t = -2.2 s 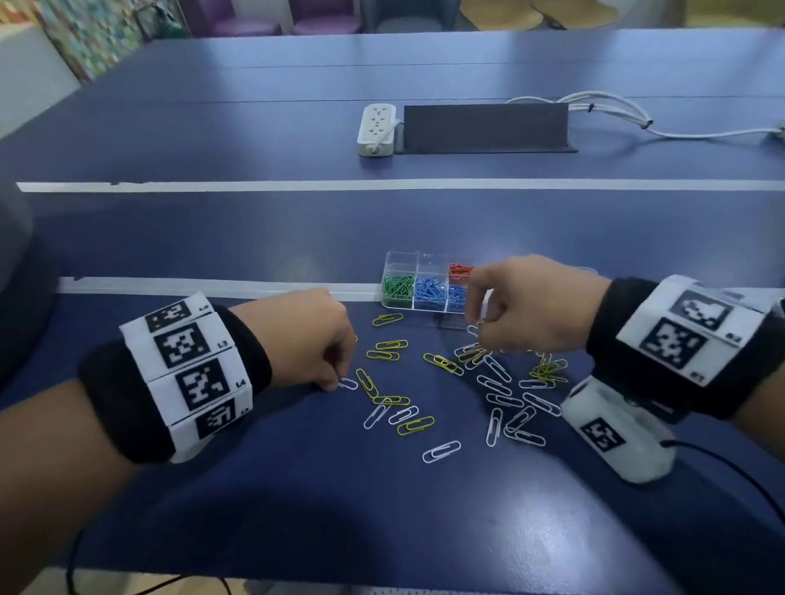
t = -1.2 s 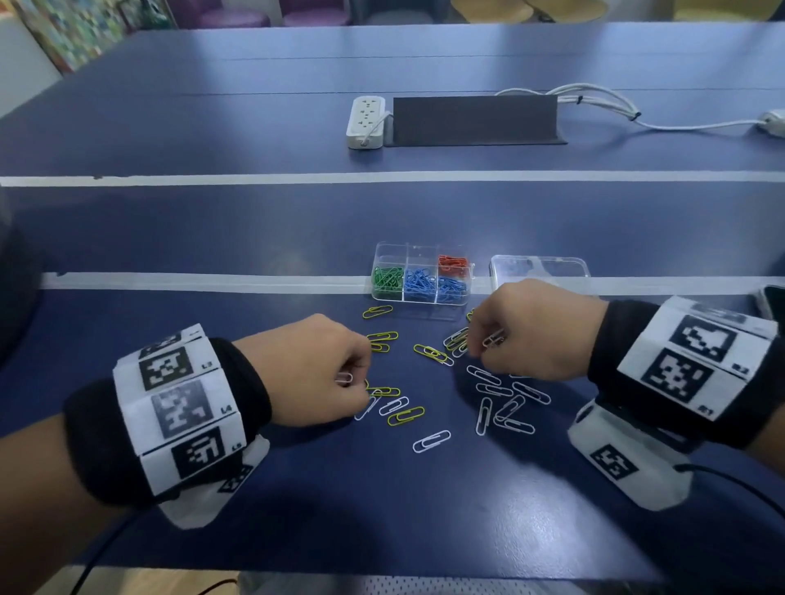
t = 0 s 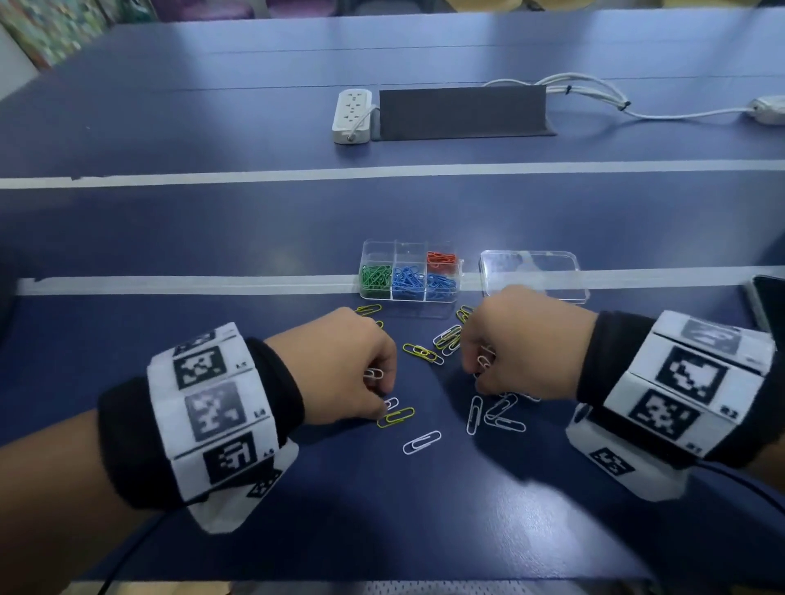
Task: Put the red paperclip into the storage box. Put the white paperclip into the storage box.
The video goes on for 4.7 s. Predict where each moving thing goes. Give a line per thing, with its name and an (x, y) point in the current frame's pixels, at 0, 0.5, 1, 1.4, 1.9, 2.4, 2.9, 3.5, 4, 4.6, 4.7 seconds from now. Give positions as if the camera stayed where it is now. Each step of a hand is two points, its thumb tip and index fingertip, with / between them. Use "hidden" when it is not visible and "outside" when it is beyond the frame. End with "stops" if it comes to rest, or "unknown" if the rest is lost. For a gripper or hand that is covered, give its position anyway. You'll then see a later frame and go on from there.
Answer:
white paperclip: (390, 404) (385, 399) (373, 305) (408, 232) hidden hidden hidden hidden hidden hidden hidden
white paperclip: (522, 389) (522, 389) (522, 389) (522, 389) (522, 389) (522, 389) (522, 389) (515, 376) (507, 371) (511, 377) (511, 377)
left hand: (398, 402)/(392, 390) (376, 390)/(385, 387) (376, 319)/(383, 319) (408, 237)/(414, 231) (414, 246)/(432, 234) (441, 263)/(441, 267) (461, 330)/(446, 327) (429, 311)/(440, 319) (452, 333)/(439, 325) (416, 236)/(411, 243) (411, 229)/(408, 235)
right hand: (471, 379)/(460, 372) (443, 298)/(430, 306) (401, 226)/(382, 226) (448, 201)/(418, 209) (488, 247)/(464, 249) (493, 321)/(489, 318) (496, 331)/(477, 329) (531, 370)/(505, 370) (518, 360)/(530, 370) (522, 373)/(515, 376) (523, 369)/(516, 378)

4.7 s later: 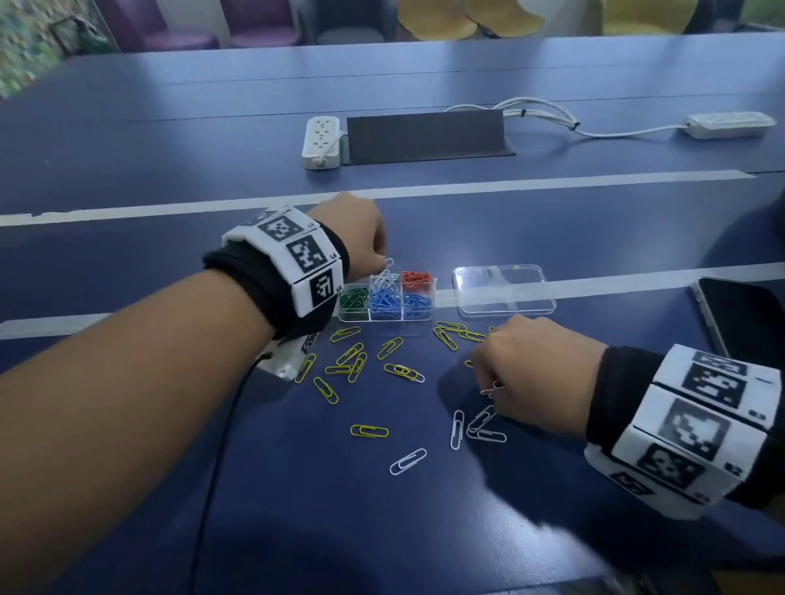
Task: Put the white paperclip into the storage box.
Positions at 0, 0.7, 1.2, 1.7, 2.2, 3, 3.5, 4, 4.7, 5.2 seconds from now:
white paperclip: (407, 461) (407, 461) (407, 461) (407, 461) (407, 461) (416, 451) (387, 340) hidden hidden hidden
small bunch of white paperclips: (476, 428) (476, 428) (476, 428) (476, 428) (476, 428) (471, 419) (390, 273) (387, 276) hidden hidden
yellow paperclip: (402, 372) (402, 372) (402, 372) (414, 380) (427, 389) (423, 396) stops
left hand: (385, 252)/(383, 258) (360, 278)/(366, 279) (420, 359)/(422, 352) (419, 373)/(415, 371) (419, 381)/(417, 383) (417, 437)/(419, 437) (378, 329)/(398, 329) (360, 246)/(378, 244) (351, 270)/(360, 274) (359, 277)/(357, 278)
right hand: (501, 382)/(496, 390) (379, 253)/(368, 245) (468, 367)/(454, 375) (496, 393)/(506, 388) (473, 403)/(461, 404) (484, 419)/(499, 416) (403, 279)/(411, 283) (384, 260)/(386, 253) (426, 263)/(421, 271) (419, 280)/(423, 288)

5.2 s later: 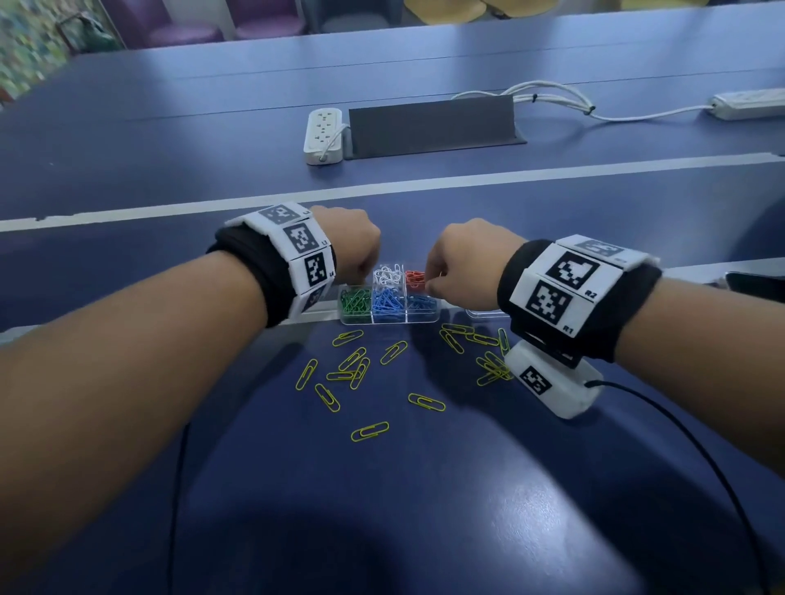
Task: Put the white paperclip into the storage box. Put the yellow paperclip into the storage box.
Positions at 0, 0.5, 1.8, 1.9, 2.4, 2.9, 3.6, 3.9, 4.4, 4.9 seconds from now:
bunch of yellow paperclips: (494, 368) (494, 368) (494, 368) (494, 368) (494, 368) (494, 368) (496, 355) (495, 341) (476, 321) (372, 244)
left hand: (361, 277)/(359, 278) (352, 277)/(355, 281) (359, 272)/(348, 272) (361, 274)/(351, 277) (369, 250)/(364, 256) (407, 261)/(401, 265) (441, 301)/(433, 302) (464, 358)/(466, 339) (446, 349)/(439, 358) (357, 242)/(352, 250)
right hand: (423, 280)/(427, 289) (419, 281)/(429, 289) (418, 287)/(432, 288) (418, 288)/(432, 290) (466, 325)/(465, 319) (474, 327)/(455, 322) (492, 349)/(471, 352) (491, 325)/(466, 330) (477, 303)/(468, 310) (380, 216)/(361, 228)

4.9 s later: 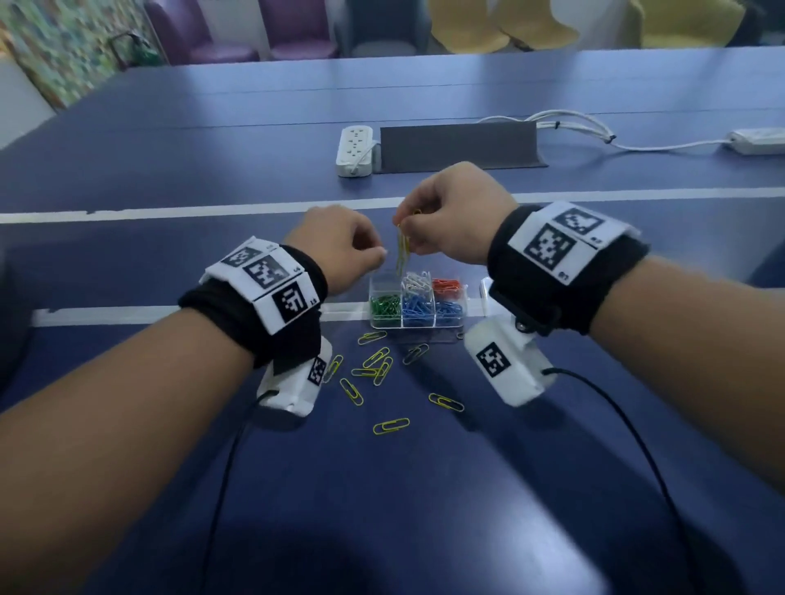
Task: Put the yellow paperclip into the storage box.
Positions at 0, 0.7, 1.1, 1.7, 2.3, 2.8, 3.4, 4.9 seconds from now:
yellow paperclip: (372, 336) (372, 336) (372, 336) (379, 343) (383, 349) (383, 312) (383, 271) hidden
yellow paperclip: (416, 353) (416, 353) (416, 353) (416, 353) (416, 353) (397, 365) (414, 363) (414, 363)
bunch of yellow paperclips: (404, 249) (386, 290) stops
left hand: (387, 247)/(382, 255) (379, 266)/(372, 271) (363, 298)/(356, 303) (376, 343)/(368, 346) (381, 345)/(383, 347) (386, 370)/(379, 361) (386, 275)/(388, 278) (355, 346)/(335, 340)
right hand: (412, 224)/(395, 234) (380, 252)/(364, 255) (424, 262)/(412, 272) (498, 352)/(480, 354) (471, 343)/(478, 352) (412, 342)/(423, 359) (414, 303)/(413, 308) (407, 287)/(384, 298)

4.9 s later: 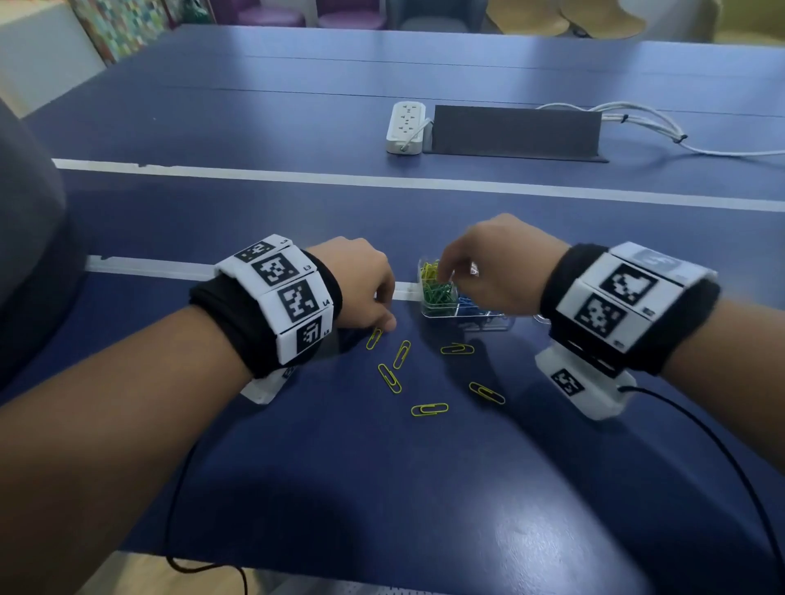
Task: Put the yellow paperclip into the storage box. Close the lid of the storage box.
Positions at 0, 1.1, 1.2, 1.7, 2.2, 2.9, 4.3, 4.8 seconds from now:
yellow paperclip: (389, 378) (389, 378) (389, 378) (389, 378) (395, 384) (403, 367) hidden hidden
yellow paperclip: (487, 393) (467, 388) hidden hidden hidden hidden hidden hidden
yellow paperclip: (402, 355) (408, 349) (409, 349) (387, 341) (386, 363) hidden hidden hidden
left hand: (397, 326)/(377, 316) (425, 358)/(377, 340) (416, 352)/(378, 340) (388, 339)/(372, 345) (404, 371)/(390, 367) (396, 366)/(383, 369) (463, 311)/(458, 249) (449, 318)/(449, 234)
right hand: (459, 271)/(432, 280) (467, 394)/(446, 390) (458, 387)/(439, 388) (418, 407)/(399, 405) (450, 323)/(424, 332) (453, 238)/(421, 249) (601, 262)/(569, 269) (573, 332)/(564, 274)

